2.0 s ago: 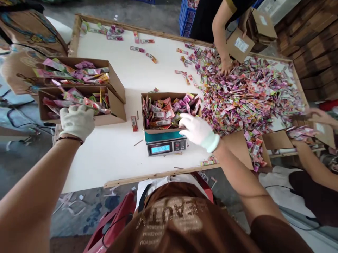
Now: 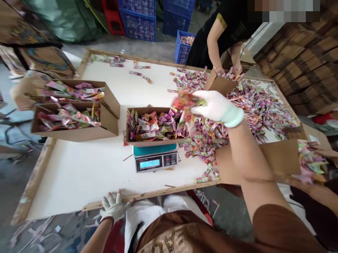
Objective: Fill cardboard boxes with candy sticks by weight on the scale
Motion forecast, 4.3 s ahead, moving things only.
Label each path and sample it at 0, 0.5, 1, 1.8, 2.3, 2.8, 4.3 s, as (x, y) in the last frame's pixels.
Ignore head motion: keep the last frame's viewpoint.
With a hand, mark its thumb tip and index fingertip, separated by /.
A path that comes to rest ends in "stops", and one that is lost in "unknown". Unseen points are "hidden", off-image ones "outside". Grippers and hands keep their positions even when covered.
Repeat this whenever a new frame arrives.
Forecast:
cardboard box of candy sticks: (156, 126) (156, 126) (156, 126) (156, 126) (156, 126) (149, 128) (71, 122)
cardboard box of candy sticks: (232, 163) (232, 163) (232, 163) (232, 163) (238, 164) (232, 146) (148, 125)
handful of candy sticks: (185, 109) (195, 99) (195, 115) hidden hidden hidden hidden
right hand: (190, 113)/(186, 108) (191, 105)/(190, 108) (191, 118)/(195, 122) (196, 120)/(194, 121) (231, 167)/(239, 167) (232, 155)/(238, 156) (149, 127)/(141, 118)

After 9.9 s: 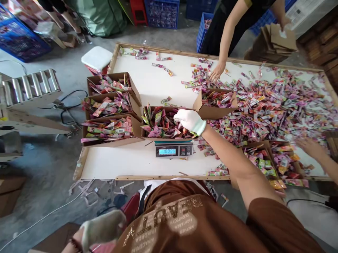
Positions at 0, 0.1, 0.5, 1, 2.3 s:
cardboard box of candy sticks: (112, 131) (112, 131) (113, 129) (107, 105) (117, 116)
handful of candy sticks: (180, 125) (184, 122) (228, 124) hidden hidden
right hand: (177, 119)/(175, 121) (183, 112)/(179, 116) (242, 111)/(235, 110) (185, 126)/(185, 114) (195, 132)/(194, 130)

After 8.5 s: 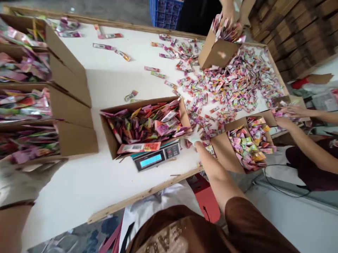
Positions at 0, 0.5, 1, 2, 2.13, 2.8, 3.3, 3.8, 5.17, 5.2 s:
cardboard box of candy sticks: (145, 128) (145, 128) (145, 128) (145, 128) (145, 128) (150, 129) (153, 134) (153, 134) hidden hidden
cardboard box of candy sticks: (233, 148) (233, 148) (233, 148) (233, 148) (233, 148) (233, 148) (233, 148) (236, 148) (147, 136) (147, 135)
handful of candy sticks: hidden (201, 132) (166, 123) (233, 121) (233, 118) hidden hidden hidden hidden hidden
handful of candy sticks: hidden hidden hidden hidden hidden (160, 123) (236, 116) hidden hidden hidden

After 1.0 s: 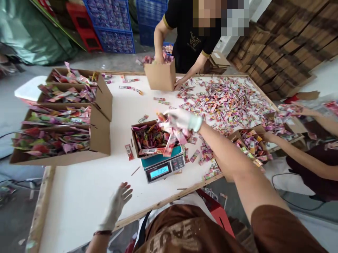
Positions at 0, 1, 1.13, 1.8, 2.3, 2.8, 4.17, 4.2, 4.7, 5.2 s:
cardboard box of candy sticks: (154, 138) (154, 138) (154, 138) (162, 137) (165, 137) (165, 137) hidden hidden (69, 172) (69, 172)
cardboard box of candy sticks: (246, 149) (246, 149) (246, 149) (246, 149) (246, 149) (234, 157) (161, 140) stops
handful of candy sticks: (172, 132) (220, 129) (217, 126) hidden hidden hidden hidden hidden hidden hidden
handful of candy sticks: hidden hidden hidden (168, 134) (222, 126) hidden hidden hidden hidden hidden
left hand: (123, 186)/(127, 184) (135, 149)/(136, 142) (150, 145)/(151, 139) (173, 154)/(168, 146) (159, 157)/(156, 148) (168, 139)/(165, 135) unknown
right hand: (168, 123)/(163, 121) (212, 139)/(213, 145) (211, 138)/(213, 145) (167, 132)/(165, 117) (216, 128)/(218, 117) (229, 163)/(232, 161) (183, 146)/(181, 126) (186, 144)/(186, 123) (168, 143)/(157, 130) (180, 128)/(175, 130)

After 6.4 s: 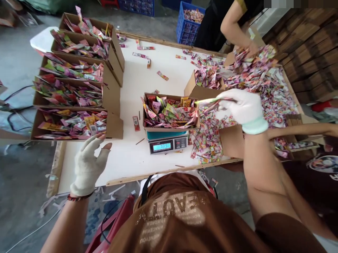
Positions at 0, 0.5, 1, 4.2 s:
cardboard box of candy sticks: (77, 124) (77, 117) (77, 111) (77, 111)
cardboard box of candy sticks: (205, 83) (205, 83) (204, 86) (165, 108)
right hand: (221, 101)/(215, 99) (192, 105)/(189, 94) (203, 103)/(208, 97) (168, 112)/(177, 82)

